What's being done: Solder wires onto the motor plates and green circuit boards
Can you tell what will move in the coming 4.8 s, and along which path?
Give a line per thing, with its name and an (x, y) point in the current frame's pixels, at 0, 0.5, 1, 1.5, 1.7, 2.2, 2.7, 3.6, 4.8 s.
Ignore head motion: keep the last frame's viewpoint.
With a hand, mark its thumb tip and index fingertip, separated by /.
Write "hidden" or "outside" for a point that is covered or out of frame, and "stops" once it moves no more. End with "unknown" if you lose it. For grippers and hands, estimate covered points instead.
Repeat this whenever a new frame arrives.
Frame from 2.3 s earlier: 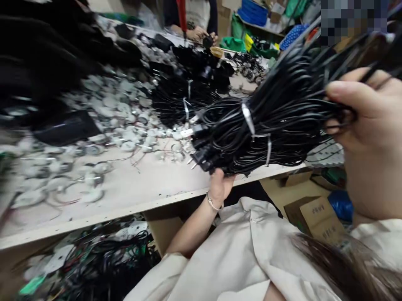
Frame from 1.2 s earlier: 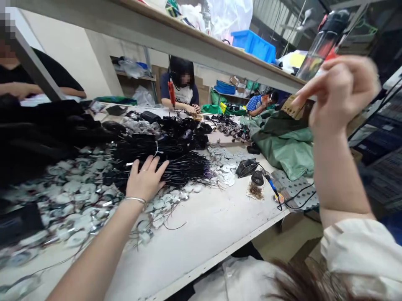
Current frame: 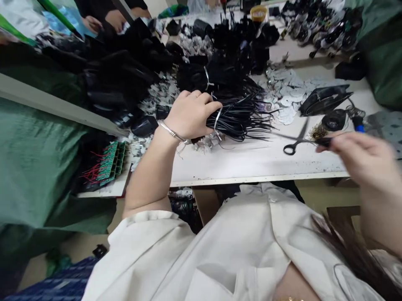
black-handled scissors: (301, 140) (277, 157) (260, 169) (260, 158) (251, 161) (248, 158) (249, 162) (246, 162) (253, 153)
bundle of black power cords: (226, 119) (227, 151) stops
left hand: (215, 128)/(221, 108) (251, 166)/(248, 157) (261, 164)/(263, 165) (227, 153)/(227, 154) (223, 152)/(223, 151) (225, 151)/(226, 152) (223, 153)/(224, 152) (223, 155)/(224, 154) (228, 149)/(229, 150)
right hand: (332, 138)/(325, 141) (294, 154)/(291, 164) (267, 173)/(261, 165) (256, 166)/(253, 156) (252, 171)/(245, 160) (249, 164)/(242, 160) (249, 168)/(241, 164) (247, 169)/(241, 164) (254, 158)/(250, 154)

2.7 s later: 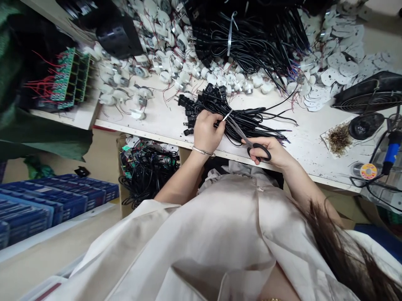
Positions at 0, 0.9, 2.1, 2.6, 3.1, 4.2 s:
black-handled scissors: (248, 143) (245, 142) (256, 134) (249, 133) (248, 131) (237, 132)
bundle of black power cords: (227, 116) (225, 118) (226, 117) (221, 115) (219, 115) (227, 114)
left hand: (221, 122)/(222, 120) (220, 124)/(222, 123) (228, 119)/(229, 121) (223, 118)/(226, 118) (233, 118)/(236, 123) (226, 127)/(227, 132)
right hand: (246, 152)/(238, 142) (242, 151)/(237, 141) (254, 141)/(251, 134) (249, 144)/(242, 132) (247, 141)/(243, 128) (230, 143)/(231, 137)

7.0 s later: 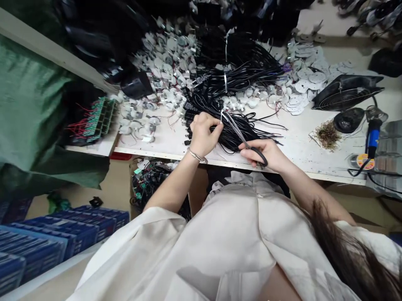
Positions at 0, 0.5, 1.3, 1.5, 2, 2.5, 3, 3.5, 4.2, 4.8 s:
black-handled scissors: (246, 144) (242, 137) (232, 132) (231, 132) (232, 133) (233, 133) (233, 133) (233, 134) (268, 124) (291, 124)
bundle of black power cords: (223, 115) (226, 113) (224, 115) (223, 115) (223, 116) (224, 115) (225, 117) (225, 116) (224, 124) (224, 124)
left hand: (222, 125)/(221, 127) (226, 122)/(226, 127) (223, 126)/(228, 129) (223, 127)/(227, 130) (223, 128)/(226, 131) (222, 127)/(225, 132) (221, 125)/(224, 134) (220, 124)/(224, 132) (217, 155)/(217, 155) (225, 94)/(228, 72)
right hand: (238, 156)/(239, 152) (235, 146)/(238, 142) (223, 141)/(232, 141) (223, 142)/(233, 141) (221, 142)/(234, 141) (222, 144)/(234, 140) (224, 144)/(234, 140) (223, 147)/(232, 141) (259, 139)/(260, 134) (278, 129)/(278, 127)

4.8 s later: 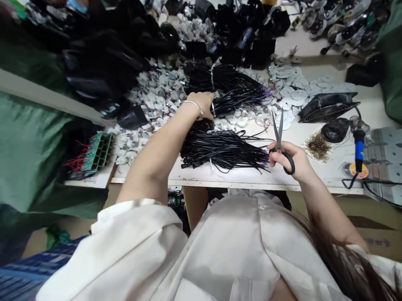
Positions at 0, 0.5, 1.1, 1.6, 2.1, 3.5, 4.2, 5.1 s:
black-handled scissors: (279, 147) (357, 137) (241, 132) (235, 139) (241, 153) (232, 157) (223, 158) (227, 157)
bundle of black power cords: (223, 102) (214, 71) (212, 137) (214, 135) (213, 135) (211, 139) (208, 142) (208, 142)
left hand: (217, 117)/(218, 97) (233, 133)/(220, 110) (209, 148)/(208, 145) (214, 142)/(213, 144) (210, 144)/(214, 146) (215, 148)/(221, 151) (211, 153)/(215, 159) (211, 155)/(214, 156)
right hand: (267, 154)/(267, 149) (358, 136)/(341, 130) (229, 142)/(230, 137) (225, 153)/(227, 143) (236, 168)/(240, 165) (220, 170)/(224, 157) (213, 170)/(224, 159) (218, 169)/(226, 160)

